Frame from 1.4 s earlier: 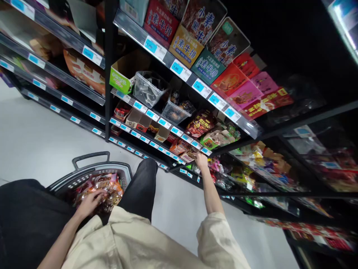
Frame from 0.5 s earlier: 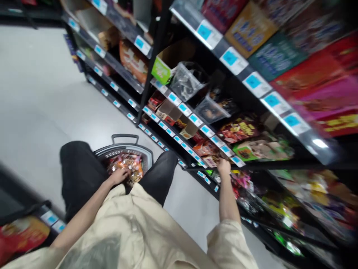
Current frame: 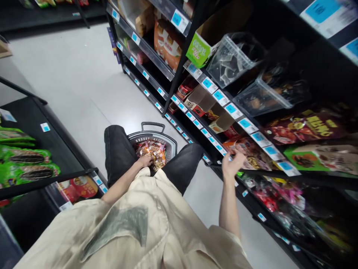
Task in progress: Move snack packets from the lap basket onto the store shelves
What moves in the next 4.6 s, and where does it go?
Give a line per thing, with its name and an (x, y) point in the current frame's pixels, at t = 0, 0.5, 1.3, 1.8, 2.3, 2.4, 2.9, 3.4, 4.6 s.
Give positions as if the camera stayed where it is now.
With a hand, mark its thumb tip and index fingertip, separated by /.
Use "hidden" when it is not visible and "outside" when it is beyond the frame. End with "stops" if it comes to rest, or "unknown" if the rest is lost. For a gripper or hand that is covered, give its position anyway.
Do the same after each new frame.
left hand: (151, 162)/(153, 163) (151, 162)/(153, 162) (154, 156)/(156, 151) (154, 152)/(153, 143) (154, 153)/(152, 142) (154, 153)/(152, 142) (155, 153)/(151, 142) (154, 152)/(151, 142) (152, 148)/(155, 152)
right hand: (229, 153)/(231, 149) (158, 156)/(157, 150) (156, 149)/(158, 144) (154, 149)/(156, 145) (155, 149)/(156, 142) (155, 149)/(156, 142) (155, 148)/(155, 145) (156, 148)/(155, 145) (155, 146)/(158, 148)

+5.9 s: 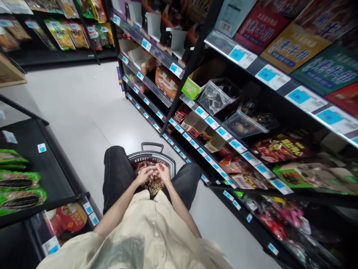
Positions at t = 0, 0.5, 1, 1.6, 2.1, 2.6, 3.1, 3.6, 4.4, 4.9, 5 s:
small red-topped clear snack packet: (153, 170) (155, 164) (155, 163) (169, 132) (186, 118) (184, 114) hidden hidden hidden hidden hidden
small red-topped clear snack packet: hidden hidden hidden hidden hidden hidden hidden (162, 162) (168, 158) stops
left hand: (155, 171)/(156, 168) (152, 166)/(155, 164) (151, 165)/(155, 163) (155, 168)/(157, 166) (154, 175)/(158, 175) (155, 178)/(157, 178) (149, 171)/(148, 165) (160, 158)/(161, 158) (167, 172)/(162, 152) stops
right hand: (157, 165)/(157, 167) (157, 167)/(159, 163) (157, 163)/(157, 161) (173, 132)/(173, 132) (189, 114)/(189, 112) (182, 109)/(186, 107) (187, 161)/(188, 159) (169, 166)/(170, 159) (168, 169)/(171, 156) stops

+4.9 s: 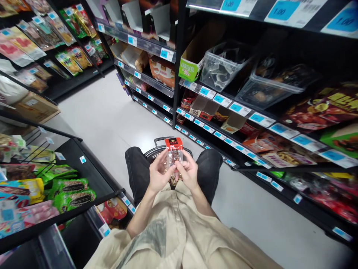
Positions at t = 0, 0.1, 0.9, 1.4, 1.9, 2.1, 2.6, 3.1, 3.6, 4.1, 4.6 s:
small red-topped clear snack packet: (175, 151) (174, 152) (177, 148) (170, 150) (169, 151) (169, 151) (170, 151) (169, 147) (184, 139) (196, 116) (191, 120)
left hand: (175, 166)/(167, 148) (176, 166)/(167, 148) (172, 163)/(165, 148) (167, 158)/(167, 151) (166, 158)/(167, 152) (166, 158)/(167, 152) (165, 159)/(168, 152) (171, 163)/(174, 159) (154, 155)/(153, 148) (140, 150)/(133, 147) (139, 149)/(133, 147)
right hand: (176, 162)/(179, 148) (176, 162)/(179, 148) (179, 158)/(181, 152) (176, 165)/(167, 163) (175, 165)/(167, 165) (174, 165)/(167, 166) (174, 165)/(171, 159) (173, 161)/(176, 154) (185, 145)/(184, 144) (190, 124)/(194, 123) (188, 120)/(189, 118)

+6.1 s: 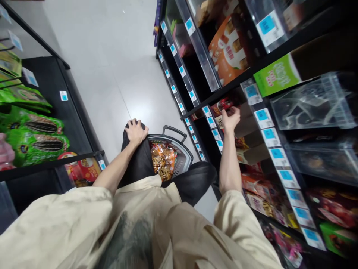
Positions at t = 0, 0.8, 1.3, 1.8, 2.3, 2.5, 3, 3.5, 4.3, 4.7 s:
yellow noodle snack packet with purple and white top: hidden hidden hidden (190, 152) (180, 152) (174, 152) (171, 156) (171, 156) (167, 157) (167, 157)
left hand: (145, 127)/(140, 122) (145, 127)/(140, 122) (147, 126)/(140, 120) (153, 135)/(153, 130) (167, 156)/(167, 153) (167, 158)/(165, 153) (167, 159)/(164, 158) (166, 158)/(165, 152) (164, 154)/(162, 153) (163, 155)/(162, 155)

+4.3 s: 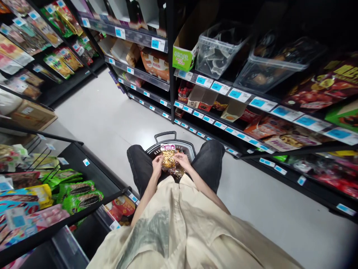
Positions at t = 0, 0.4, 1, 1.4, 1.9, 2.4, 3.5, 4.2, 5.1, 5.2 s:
yellow noodle snack packet with purple and white top: (168, 157) (169, 157) (167, 158) (168, 156) (170, 155) (170, 155) (176, 149) (175, 150) (175, 161) (176, 161)
left hand: (164, 156)/(163, 157) (165, 157)/(164, 158) (164, 157)/(164, 157) (164, 156)/(164, 157) (166, 158)/(164, 153) (166, 159)/(164, 153) (168, 164)/(166, 151) (169, 164)/(164, 152) (168, 160)/(173, 162) (169, 160)/(173, 162)
right hand: (172, 157)/(173, 157) (173, 157)/(174, 155) (173, 157)/(174, 155) (174, 156)/(175, 155) (175, 155)/(177, 154) (174, 156)/(176, 153) (181, 154)/(181, 146) (180, 156)/(183, 146) (183, 153)/(184, 148) (183, 153)/(180, 153)

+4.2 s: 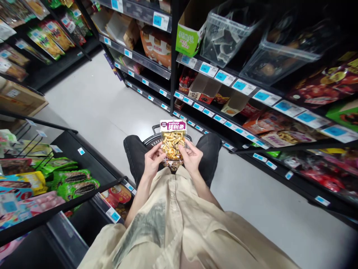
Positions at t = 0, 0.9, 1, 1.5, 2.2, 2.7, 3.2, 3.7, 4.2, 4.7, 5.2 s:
yellow noodle snack packet with purple and white top: (173, 140) (174, 152) (174, 152) (174, 153) (175, 153) (175, 153) (174, 154) (175, 154) (176, 154) (178, 151) (173, 145)
left hand: (166, 154)/(162, 142) (167, 150)/(171, 153) (167, 151)/(171, 153) (165, 152)/(169, 157) (167, 154)/(168, 163) (167, 154)/(167, 162) (167, 153)/(167, 162) (172, 155)/(169, 164) (172, 155)/(171, 165) (172, 151)/(171, 146) (174, 156)/(173, 146)
right hand: (179, 147)/(182, 137) (182, 144)/(183, 139) (181, 144)/(178, 144) (183, 144)/(179, 147) (184, 144)/(180, 147) (184, 144)/(180, 148) (182, 143)/(178, 147) (183, 144)/(179, 146) (184, 144)/(180, 147) (186, 143)/(184, 146) (182, 149)/(180, 146)

